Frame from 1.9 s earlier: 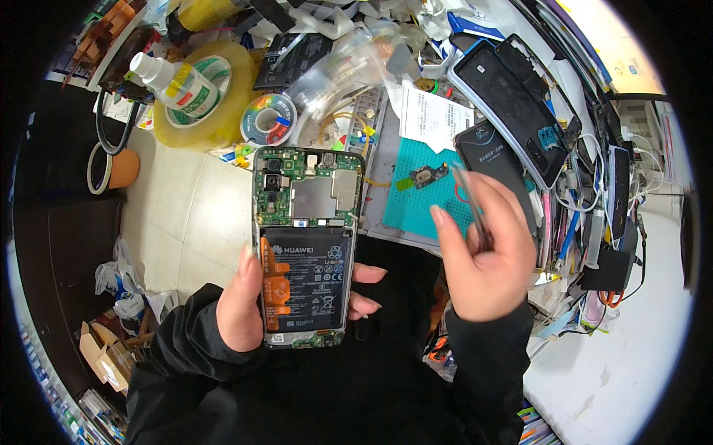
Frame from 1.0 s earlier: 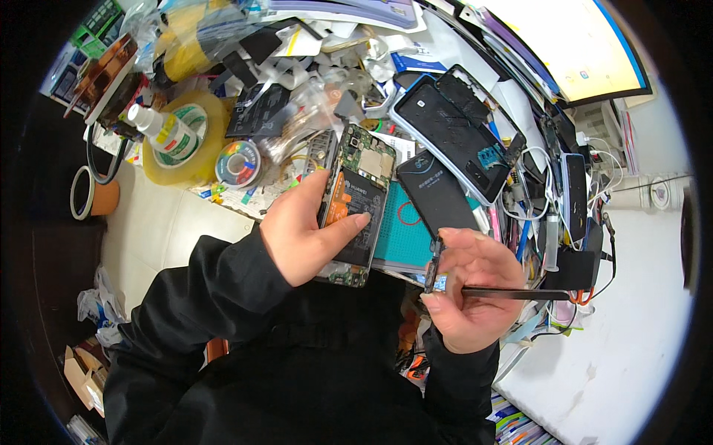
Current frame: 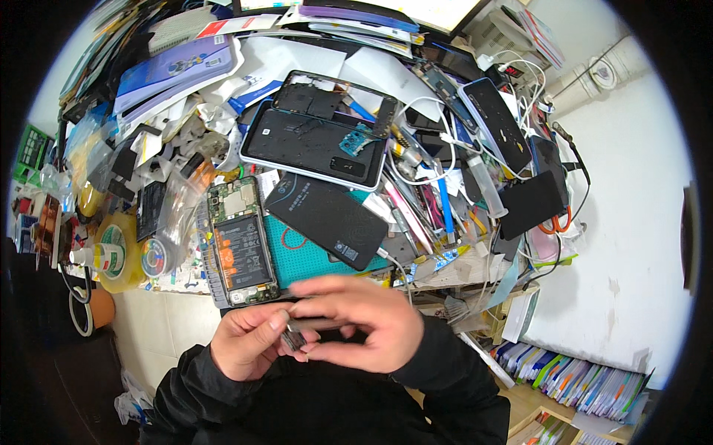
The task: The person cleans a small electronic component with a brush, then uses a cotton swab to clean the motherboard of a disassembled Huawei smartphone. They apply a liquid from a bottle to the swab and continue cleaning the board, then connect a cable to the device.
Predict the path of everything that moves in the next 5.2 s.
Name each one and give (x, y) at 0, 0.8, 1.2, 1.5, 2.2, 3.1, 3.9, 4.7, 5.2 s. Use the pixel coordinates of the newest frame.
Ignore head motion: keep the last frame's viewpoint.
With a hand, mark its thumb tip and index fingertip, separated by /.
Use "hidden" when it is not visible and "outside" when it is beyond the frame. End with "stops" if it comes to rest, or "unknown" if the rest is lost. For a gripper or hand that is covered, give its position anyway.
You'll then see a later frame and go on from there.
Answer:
small black speaker module: (292, 334) (271, 310) (296, 313) (332, 320) (366, 324) (353, 322) (353, 322) (345, 326) (345, 333)
blue double-ended brush: (446, 207) (443, 191) (499, 209) (430, 364) (410, 356) (402, 343) (374, 364) (383, 357) (374, 365)
left hand: (273, 317)/(300, 305) (235, 309)/(271, 288) (261, 305)/(298, 290) (312, 318)/(334, 302) (350, 327)/(368, 314) (336, 323)/(356, 311) (338, 327)/(357, 310) (330, 330)/(346, 311) (340, 344)/(349, 319)
right hand: (321, 347)/(302, 305) (447, 205)/(454, 204) (493, 216)/(502, 222) (435, 362)/(445, 345) (399, 354)/(407, 337) (396, 343)/(401, 325) (372, 372)/(368, 351) (384, 362)/(378, 346) (379, 360)/(379, 344)

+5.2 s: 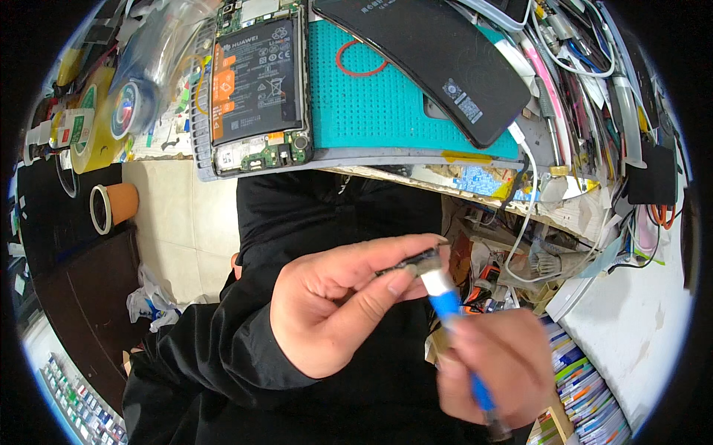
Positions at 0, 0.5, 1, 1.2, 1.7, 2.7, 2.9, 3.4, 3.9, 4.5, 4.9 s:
small black speaker module: (414, 261) (409, 278) (414, 283) (416, 281) (416, 282) (427, 287) (429, 290) (425, 300) (419, 295) (275, 249) hidden
blue double-ended brush: (462, 345) (469, 343) (489, 324) (464, 347) (462, 350) (434, 370) (436, 370) (474, 379) (426, 377) (345, 269) (282, 237)
left hand: (401, 281)/(427, 237) (414, 299)/(434, 255) (419, 304)/(438, 258) (413, 311)/(436, 255) (413, 317)/(442, 254) (405, 306)/(426, 262) (403, 304)/(427, 263) (415, 320)/(433, 273) (404, 317)/(430, 270) (270, 261)/(254, 228) (247, 240)/(255, 217)
right hand: (458, 325)/(481, 305) (450, 341)/(462, 315) (479, 319)/(487, 288) (446, 354)/(464, 333) (447, 354)/(462, 336) (418, 355)/(431, 336) (412, 359)/(425, 343) (476, 389)/(471, 353) (410, 367)/(418, 355) (334, 263)/(321, 231) (279, 239)/(266, 210)

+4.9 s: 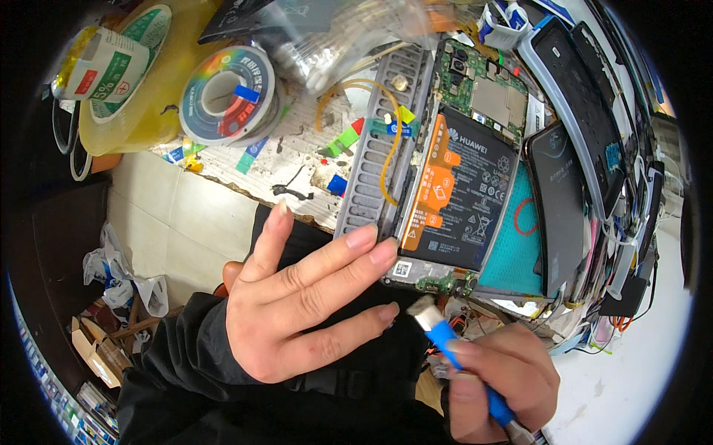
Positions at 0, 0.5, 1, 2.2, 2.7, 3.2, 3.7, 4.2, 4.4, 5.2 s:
blue double-ended brush: (470, 369) (459, 357) (440, 353) (472, 365) (414, 383) (450, 355) (446, 361) (435, 358) (448, 358) (447, 356)
left hand: (347, 319)/(374, 306) (348, 320)/(379, 312) (356, 322)/(384, 314) (351, 296)/(372, 290) (353, 302)/(369, 303) (350, 298)/(371, 289) (358, 307)/(369, 282) (344, 308)/(375, 283) (344, 313)/(375, 283) (362, 288)/(400, 271)
right hand: (445, 359)/(459, 347) (450, 330)/(468, 316) (430, 334)/(442, 316) (448, 347)/(465, 326) (403, 382)/(407, 367) (430, 349)/(437, 332) (431, 359)/(434, 326) (416, 351)/(430, 320) (432, 350)/(450, 322) (417, 351)/(433, 326)

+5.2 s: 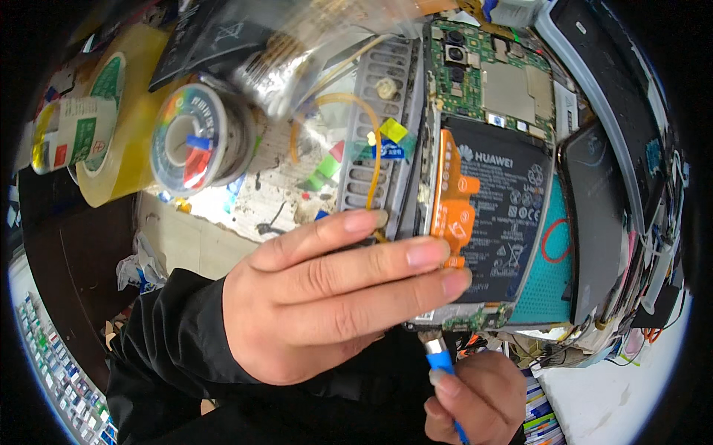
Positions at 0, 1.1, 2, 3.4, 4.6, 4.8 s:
blue double-ended brush: (450, 398) (500, 372) (509, 392) (517, 387) (577, 336) (573, 316)
left hand: (372, 315)/(409, 302) (386, 318)/(430, 303) (361, 309)/(408, 302) (360, 323)/(370, 312) (362, 328)/(369, 318) (355, 322)/(370, 309)
right hand: (421, 388)/(436, 368) (491, 350)/(470, 349) (477, 392)/(482, 364) (500, 386)/(517, 373) (519, 315)/(528, 307) (511, 309)/(516, 298)

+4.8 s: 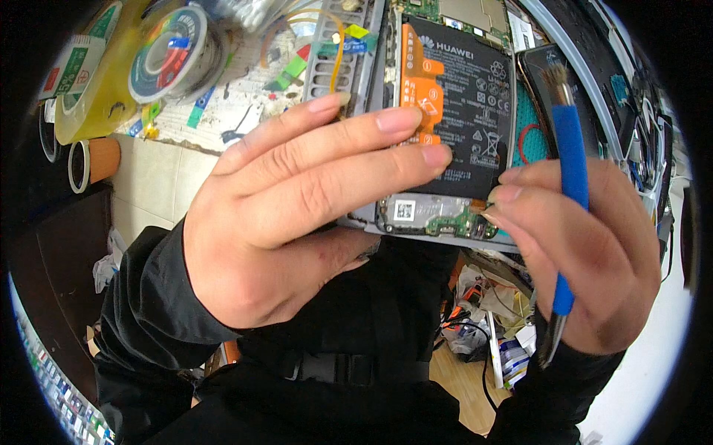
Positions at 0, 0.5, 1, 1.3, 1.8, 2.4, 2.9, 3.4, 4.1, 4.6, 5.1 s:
blue double-ended brush: (572, 209) (562, 186) (533, 217) (557, 212) (577, 201) (579, 190) (632, 262) (565, 276) (565, 279) (561, 282) (576, 272)
left hand: (329, 260)/(344, 238) (322, 263)/(351, 233) (325, 264)/(356, 230) (330, 265)/(358, 230) (324, 263)/(362, 227) (368, 258)/(402, 241) (373, 248)/(416, 228) (366, 251)/(427, 226) (377, 250)/(399, 243) (371, 262)/(400, 242) (375, 258)/(399, 241)
right hand: (500, 221)/(505, 186) (510, 212)/(514, 175) (499, 252)/(488, 206) (511, 224)/(493, 191) (504, 190)/(509, 163) (505, 188)/(510, 151) (611, 250)/(568, 191) (542, 262)/(521, 247) (557, 254)/(527, 243) (559, 260)/(534, 247) (565, 258)/(535, 241)

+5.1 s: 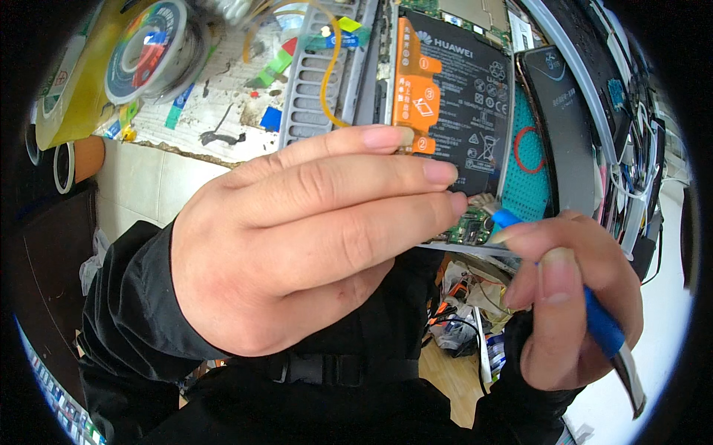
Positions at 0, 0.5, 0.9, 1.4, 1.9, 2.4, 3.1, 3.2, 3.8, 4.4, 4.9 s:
small black speaker module: hidden hidden (431, 195) (416, 116) (440, 132) stops
metal tweezers: hidden hidden hidden hidden hidden hidden (648, 265) (674, 173) outside outside outside
blue double-ended brush: (570, 284) (597, 293) (636, 272) (610, 215) (613, 206) (613, 206) (613, 206) hidden hidden hidden hidden
left hand: (364, 264)/(388, 248) (354, 273)/(385, 251) (388, 223)/(488, 158) (371, 143)/(459, 85) unknown
right hand: (559, 268)/(528, 248) (579, 265)/(553, 241) (627, 262)/(639, 248) (612, 226)/(611, 204) (607, 224)/(610, 222) (610, 230)/(618, 232) (677, 233)/(675, 202) unknown

